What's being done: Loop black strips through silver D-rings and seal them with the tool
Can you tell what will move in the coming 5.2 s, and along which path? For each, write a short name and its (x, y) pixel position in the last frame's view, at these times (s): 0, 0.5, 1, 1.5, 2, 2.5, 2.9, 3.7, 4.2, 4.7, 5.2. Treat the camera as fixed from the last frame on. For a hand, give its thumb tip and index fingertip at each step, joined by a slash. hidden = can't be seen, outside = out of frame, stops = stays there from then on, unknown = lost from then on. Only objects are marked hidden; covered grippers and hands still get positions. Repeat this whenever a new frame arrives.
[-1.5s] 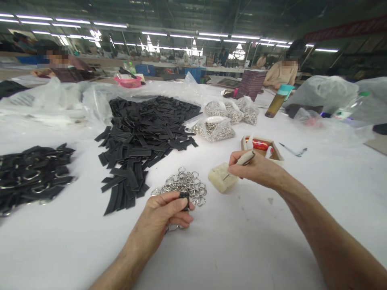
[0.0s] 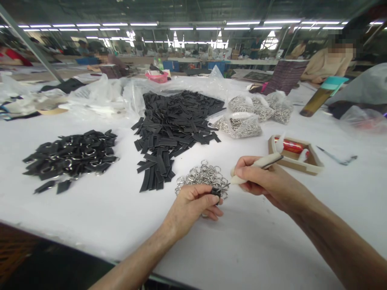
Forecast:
white needle-tipped sealing tool: (257, 166) (256, 167) (276, 167) (269, 172) (257, 183) (252, 183) (249, 186) (221, 213) (205, 232) (241, 184) (235, 182)
black fabric strip: (216, 193) (214, 193) (211, 192) (207, 189) (187, 184) hidden hidden hidden hidden hidden hidden
silver D-ring: (217, 201) (215, 202) (212, 201) (207, 198) hidden hidden hidden hidden hidden hidden hidden
black fabric strip: hidden hidden hidden hidden hidden hidden (154, 186) (152, 199) (152, 201) (198, 189) (212, 190)
left hand: (220, 197)/(223, 201) (218, 196)/(221, 205) (216, 194)/(216, 201) (211, 192)/(210, 196) (191, 186)/(190, 191) (125, 181)/(123, 174) (154, 203)/(164, 192) (156, 202)/(152, 198) (156, 200)/(151, 205) (201, 193)/(205, 193) (213, 195)/(220, 191)
right hand: (236, 172)/(242, 181) (235, 168)/(241, 178) (247, 168)/(243, 164) (239, 170)/(237, 165) (238, 183)/(233, 172) (232, 183)/(230, 173) (231, 186)/(226, 180) (212, 215)/(208, 211) (206, 217)/(195, 221) (225, 181)/(225, 175) (225, 177)/(223, 174)

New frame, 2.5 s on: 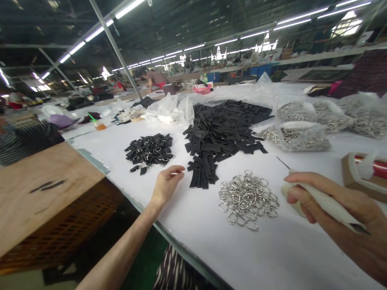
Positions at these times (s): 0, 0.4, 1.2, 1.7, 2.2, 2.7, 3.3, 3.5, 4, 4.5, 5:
white needle-tipped sealing tool: (323, 201) (318, 204) (273, 225) (252, 238) (305, 200) (293, 197) (292, 201) (291, 199) (291, 206) (269, 214) (285, 213)
black fabric strip: hidden (204, 181) (202, 192) (205, 192) (246, 193) (262, 199) (260, 200) (261, 199) (253, 192) (250, 187) (248, 187)
silver D-ring: hidden hidden hidden hidden (273, 191) (270, 185) (266, 182) (266, 182) (256, 191) (250, 189) (251, 195)
left hand: (184, 173)/(183, 166) (203, 196)/(211, 189) (205, 195)/(201, 191) (209, 193)/(204, 196) (251, 198)/(254, 199) (263, 204)/(270, 202) (265, 204)/(262, 180) (267, 204)/(263, 181) (259, 195)/(262, 188) (253, 194)/(253, 186) (254, 188)/(250, 193)
right hand: (295, 196)/(289, 185) (292, 199)/(284, 192) (262, 223)/(258, 219) (252, 224)/(241, 224) (281, 193)/(282, 186) (280, 188)/(277, 185) (277, 195)/(272, 201) (276, 193)/(271, 197) (272, 195)/(267, 193) (261, 203)/(254, 207) (264, 201)/(263, 197)

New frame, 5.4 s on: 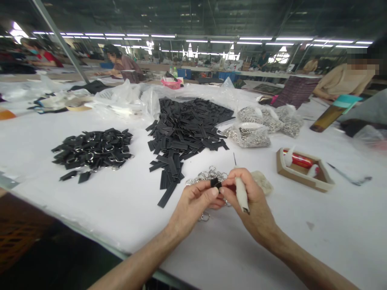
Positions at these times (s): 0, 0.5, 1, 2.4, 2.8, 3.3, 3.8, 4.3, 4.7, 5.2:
white needle-tipped sealing tool: (241, 192) (239, 188) (240, 189) (237, 189) (237, 188) (264, 176) (278, 167) (289, 160) (278, 163) (289, 159)
black fabric strip: (215, 184) (215, 186) (218, 188) (215, 188) (216, 187) (213, 191) (216, 191) stops
silver D-ring: (217, 191) hidden hidden hidden hidden (214, 201) (217, 200) stops
right hand: (225, 190)/(228, 185) (224, 191)/(228, 182) (225, 191)/(228, 183) (223, 190)/(226, 186) (225, 188)/(227, 185) (242, 174)/(240, 176) unknown

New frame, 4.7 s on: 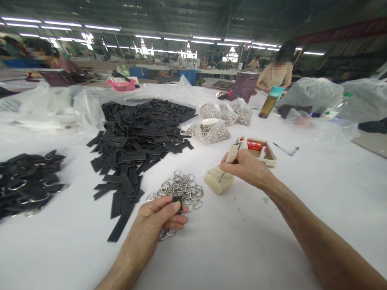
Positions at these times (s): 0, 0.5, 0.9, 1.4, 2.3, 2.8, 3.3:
white needle-tipped sealing tool: (232, 157) (238, 152) (222, 163) (213, 170) (211, 172) (227, 177) (214, 204)
black fabric strip: (177, 203) (178, 204) (179, 204) (182, 206) (184, 211) (175, 208) (172, 206)
silver D-ring: (180, 213) (179, 214) (180, 214) (183, 216) (185, 221) (176, 219) (173, 216)
left hand: (184, 202)/(183, 205) (184, 204)/(185, 208) (183, 206)/(187, 209) (186, 210)/(192, 212) (189, 213)/(191, 223) (180, 209)/(181, 215) (177, 206)/(179, 211)
right hand: (224, 168)/(223, 171) (226, 161)/(228, 164) (206, 167)/(213, 175) (197, 177)/(203, 185) (196, 182)/(199, 189) (203, 178)/(201, 175) (194, 195)/(186, 187)

